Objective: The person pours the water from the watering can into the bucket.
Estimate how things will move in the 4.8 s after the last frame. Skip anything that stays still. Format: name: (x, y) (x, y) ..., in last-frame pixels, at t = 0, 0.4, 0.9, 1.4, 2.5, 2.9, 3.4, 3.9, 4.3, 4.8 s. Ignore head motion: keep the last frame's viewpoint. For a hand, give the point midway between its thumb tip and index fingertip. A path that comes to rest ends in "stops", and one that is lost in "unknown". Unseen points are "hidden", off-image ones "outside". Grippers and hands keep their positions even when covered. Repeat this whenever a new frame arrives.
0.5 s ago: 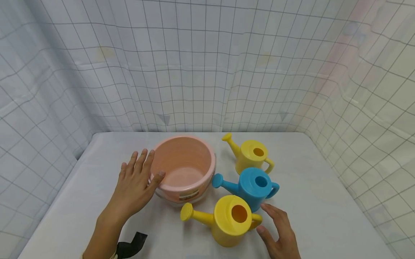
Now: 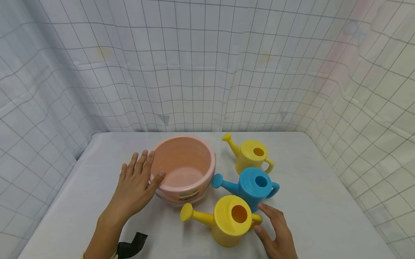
right hand: (249, 212) (247, 212) (245, 211) (244, 212) (242, 213) (243, 214) (242, 217) (243, 220) (243, 220) (246, 218)

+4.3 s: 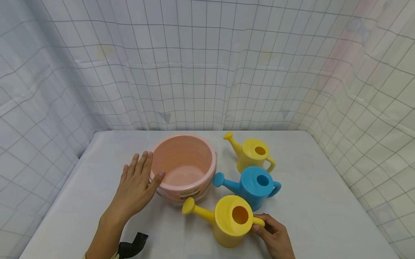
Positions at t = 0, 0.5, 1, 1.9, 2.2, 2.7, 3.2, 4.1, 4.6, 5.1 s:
yellow plastic watering can: (231, 221) (234, 221) (235, 222) (247, 214) (253, 205) (260, 185) (258, 168) (249, 151) (248, 145) (244, 141)
right hand: (244, 219) (247, 217) (248, 216) (264, 207) (270, 201) (280, 181) (277, 163) (268, 143) (263, 135) (258, 129)

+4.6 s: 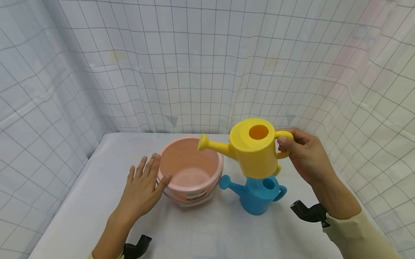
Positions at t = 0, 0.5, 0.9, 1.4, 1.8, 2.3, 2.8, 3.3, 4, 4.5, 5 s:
yellow plastic watering can: (254, 147) (251, 143) (250, 142) (249, 141) (248, 140) (247, 140) stops
right hand: (269, 138) (264, 132) (262, 129) (257, 126) (254, 125) (251, 124) (250, 123) stops

